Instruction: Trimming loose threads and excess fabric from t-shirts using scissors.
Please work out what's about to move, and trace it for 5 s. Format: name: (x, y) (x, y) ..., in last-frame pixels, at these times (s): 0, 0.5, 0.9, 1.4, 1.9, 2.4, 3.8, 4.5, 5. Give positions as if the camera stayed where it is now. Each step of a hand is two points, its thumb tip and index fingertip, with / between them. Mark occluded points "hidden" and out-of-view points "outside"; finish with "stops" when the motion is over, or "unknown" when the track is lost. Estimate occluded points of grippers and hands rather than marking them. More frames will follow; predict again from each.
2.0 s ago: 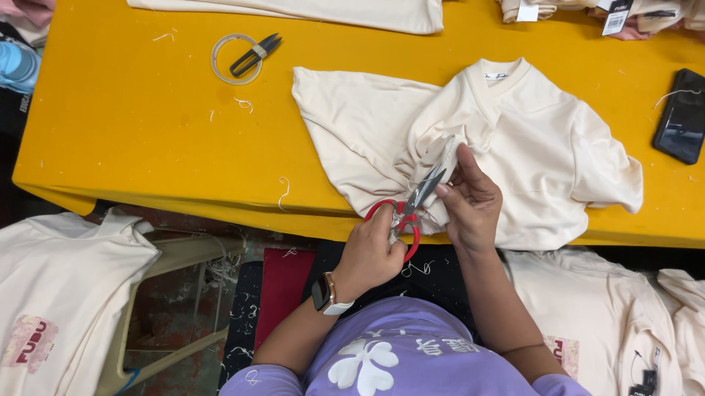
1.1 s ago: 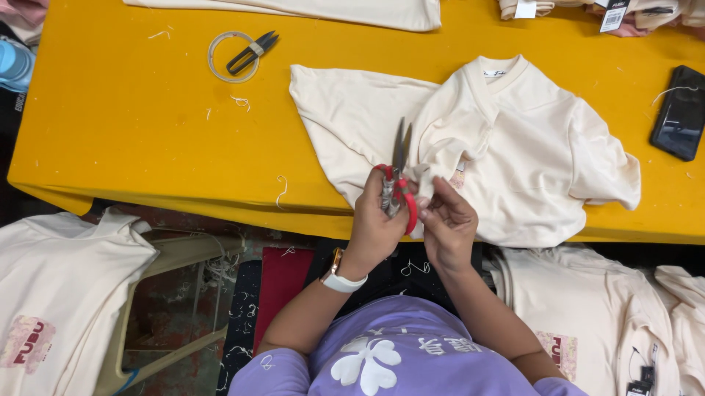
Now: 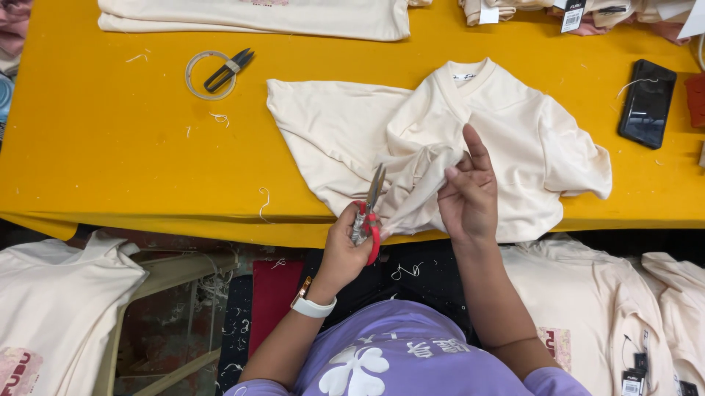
red-handled scissors: (370, 211) (389, 188) (378, 185) (376, 219) (387, 215) (389, 213) (395, 206) (335, 192) (390, 202)
left hand: (387, 233)/(374, 216) (407, 211)/(394, 193) (397, 208)/(383, 191) (372, 246)/(367, 227) (378, 241)/(376, 223) (381, 241)/(379, 223) (386, 238)/(387, 217) (330, 217)/(334, 194) (380, 228)/(382, 205)
right hand: (454, 173)/(470, 135) (420, 195)/(462, 133) (408, 190)/(415, 169) (414, 194)/(430, 158) (413, 195)/(436, 156) (413, 196)/(436, 155) (412, 196)/(433, 160) (409, 193)/(437, 149) (410, 194)/(439, 155)

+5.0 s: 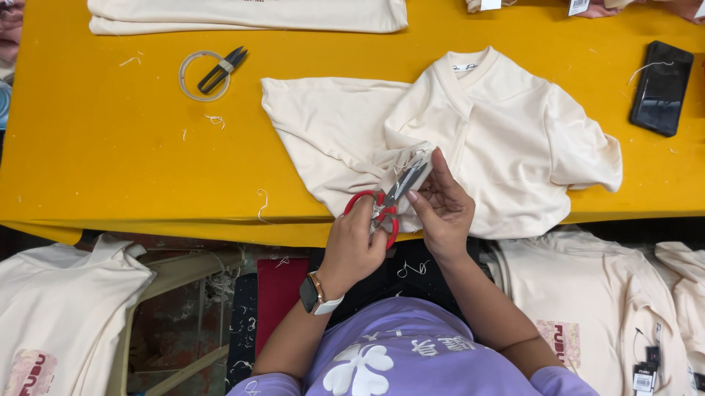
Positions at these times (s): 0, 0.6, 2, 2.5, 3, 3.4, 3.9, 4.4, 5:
red-handled scissors: (389, 202) (274, 163) (199, 163) stops
cream t-shirt: (447, 143) (444, 145) (414, 160) (429, 143) (416, 133) (413, 133) (407, 133) (410, 135) (404, 137)
left hand: (380, 229)/(381, 205) (281, 188)/(260, 165) (128, 128)/(103, 167) (201, 40)/outside (388, 232)/(379, 218) (358, 225)/(361, 208) (361, 222)/(371, 205) (363, 213)/(348, 187) (394, 220)/(388, 190)
right hand: (409, 194)/(437, 153) (452, 194)/(458, 173) unknown

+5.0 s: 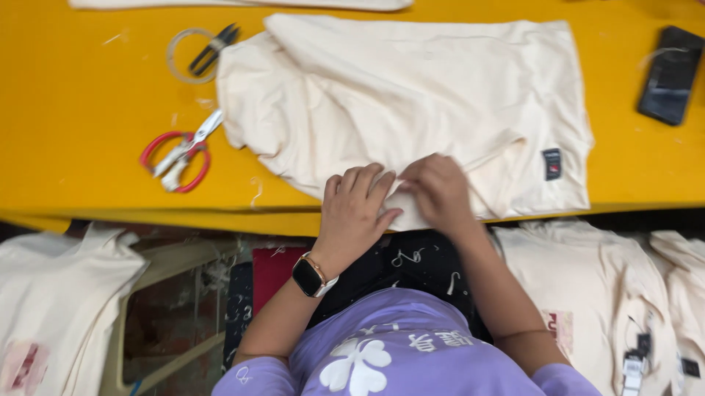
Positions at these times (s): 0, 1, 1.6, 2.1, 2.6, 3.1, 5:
cream t-shirt: (408, 119) (393, 132) (398, 130) (403, 117) (410, 118) (414, 121) (411, 127)
left hand: (394, 205)/(390, 174) (214, 188)/(196, 187) (204, 193)/(200, 168) (142, 152)/(156, 132) (137, 160)/(160, 136) (146, 175)/(169, 133) (245, 162)/(212, 146)
right hand: (400, 187)/(403, 187) (549, 223)/(562, 218) (591, 207)/(587, 212) (615, 196)/(611, 180) (633, 203)/(625, 181) (688, 196)/(667, 160) unknown

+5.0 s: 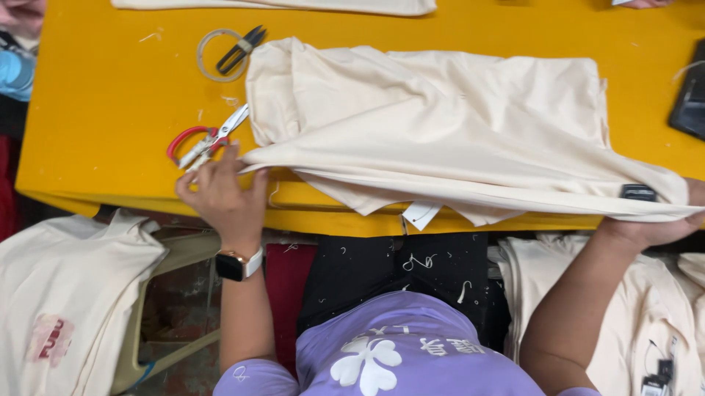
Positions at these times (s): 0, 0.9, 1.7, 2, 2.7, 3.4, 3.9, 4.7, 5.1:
red-handled scissors: (215, 139) (215, 139) (317, 177) (436, 210) (452, 213) (451, 206) (447, 166) (436, 149) (426, 224)
cream t-shirt: (430, 134) (454, 124) (421, 120) stops
left hand: (267, 162)/(237, 145) (230, 88)/(200, 47) (329, 188)/(321, 169) (422, 238)/(432, 201) (436, 238)/(447, 204) (430, 234)/(436, 216) (466, 196)/(457, 168) (460, 173)/(449, 146) (408, 248)/(413, 228)

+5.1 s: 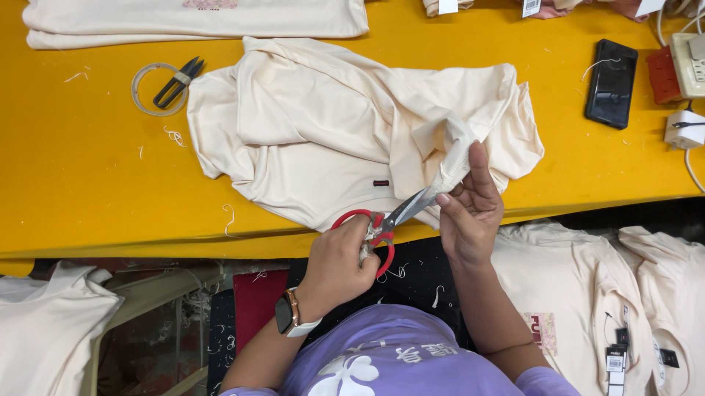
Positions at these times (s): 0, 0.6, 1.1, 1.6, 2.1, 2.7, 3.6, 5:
red-handled scissors: (381, 229) (387, 221) (382, 225) (387, 223) (374, 206) (393, 167) (364, 208) (375, 203)
left hand: (369, 254)/(371, 234) (374, 249)/(378, 229) (367, 251)/(370, 235) (373, 250)/(377, 233) (371, 230)/(370, 210) (398, 189)/(400, 171) (348, 229)/(355, 203) (364, 227)/(364, 204)
right hand: (439, 199)/(480, 150) (436, 200)/(479, 153) (434, 200)/(475, 153) (429, 200)/(467, 154) (431, 196)/(455, 156) (424, 197)/(440, 162) (423, 201)/(447, 161) (426, 198)/(445, 148)

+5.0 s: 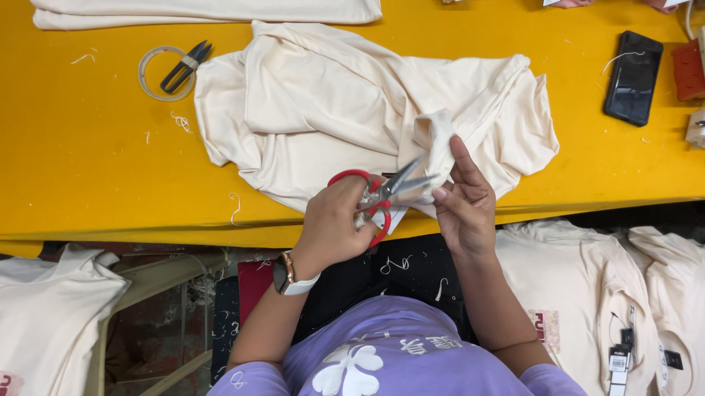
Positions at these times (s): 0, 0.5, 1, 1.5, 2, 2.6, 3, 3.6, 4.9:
red-handled scissors: (382, 196) (390, 206) (381, 195) (379, 205) (377, 183) (369, 221) (379, 220) (384, 220) (391, 220)
left hand: (370, 220)/(371, 197) (374, 230)/(376, 210) (386, 219)/(380, 202) (385, 232)/(379, 204) (403, 206)/(388, 182) (368, 245)/(363, 228) (368, 247)/(367, 232) (372, 250)/(373, 232) (380, 252)/(381, 232)
right hand: (435, 192)/(455, 141) (432, 197)/(459, 144) (419, 198)/(460, 145) (421, 197)/(453, 156) (406, 211)/(442, 155) (410, 199)/(426, 156) (409, 201)/(434, 159) (416, 198)/(438, 162) (414, 204)/(438, 165)

